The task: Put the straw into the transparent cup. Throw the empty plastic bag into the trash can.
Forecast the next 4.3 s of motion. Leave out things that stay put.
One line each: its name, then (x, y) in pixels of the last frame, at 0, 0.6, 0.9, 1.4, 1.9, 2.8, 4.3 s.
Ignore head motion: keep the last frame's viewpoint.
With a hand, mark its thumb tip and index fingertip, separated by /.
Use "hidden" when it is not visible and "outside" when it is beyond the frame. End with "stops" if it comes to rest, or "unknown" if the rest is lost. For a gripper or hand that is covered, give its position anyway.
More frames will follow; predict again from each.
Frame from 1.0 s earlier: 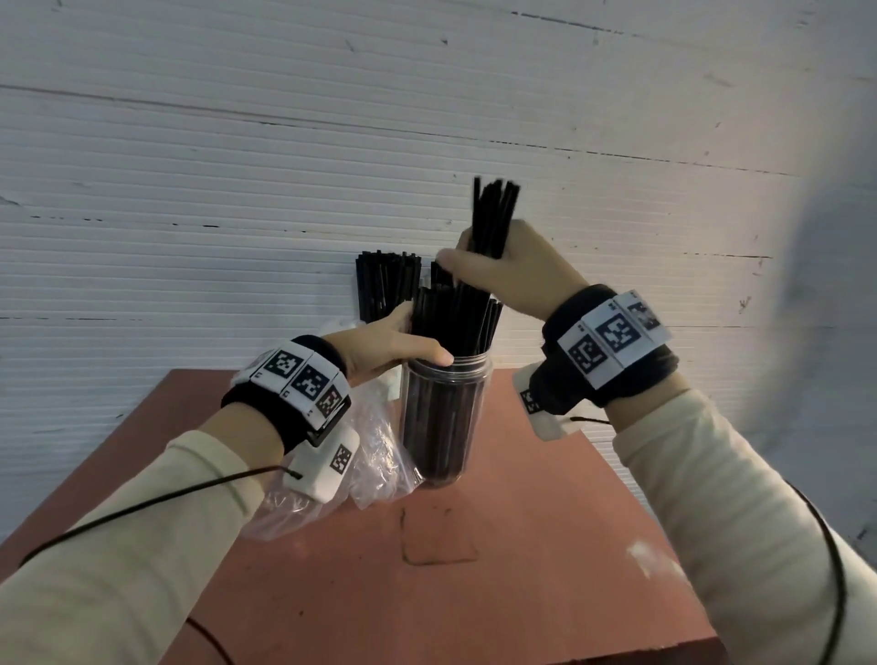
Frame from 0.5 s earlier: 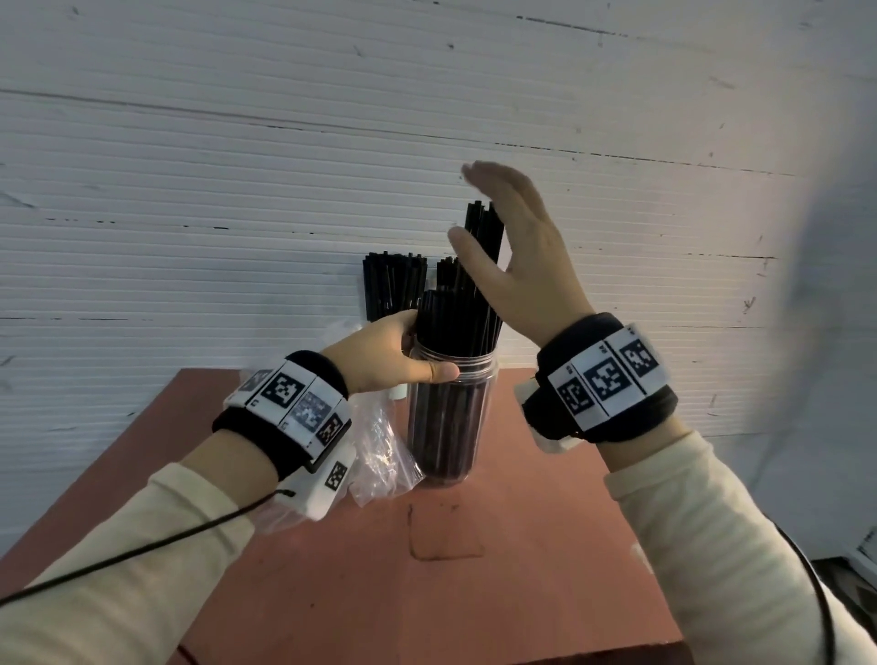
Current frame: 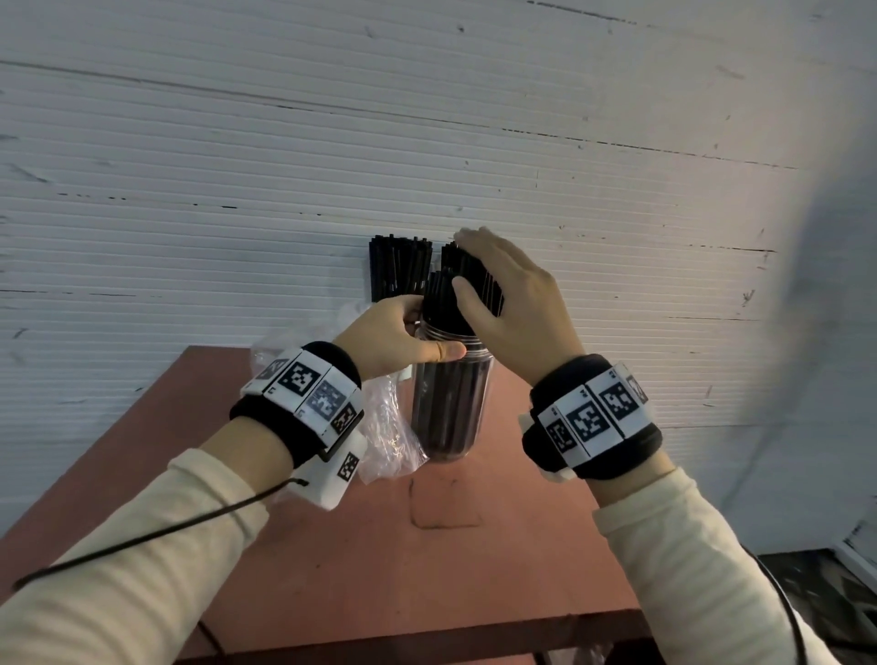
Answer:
transparent cup of black straws: (449, 391) (450, 393) (450, 391) (508, 365) (523, 329) (516, 319) (516, 319)
clear plastic bag: (373, 425) (373, 425) (373, 425) (373, 425) (373, 425) (373, 425) (317, 296)
left hand: (464, 347)/(457, 316) (467, 350)/(465, 316) (422, 322)/(415, 273) (397, 341)/(357, 301) (412, 324)/(382, 302) (329, 292)/(321, 271) (261, 304)/(251, 255)
right hand: (460, 277)/(456, 235) (449, 318)/(484, 240) (453, 341)/(483, 298) (494, 323)/(528, 304) (515, 295)/(550, 280) (413, 299)/(410, 292) (350, 338)/(386, 240)

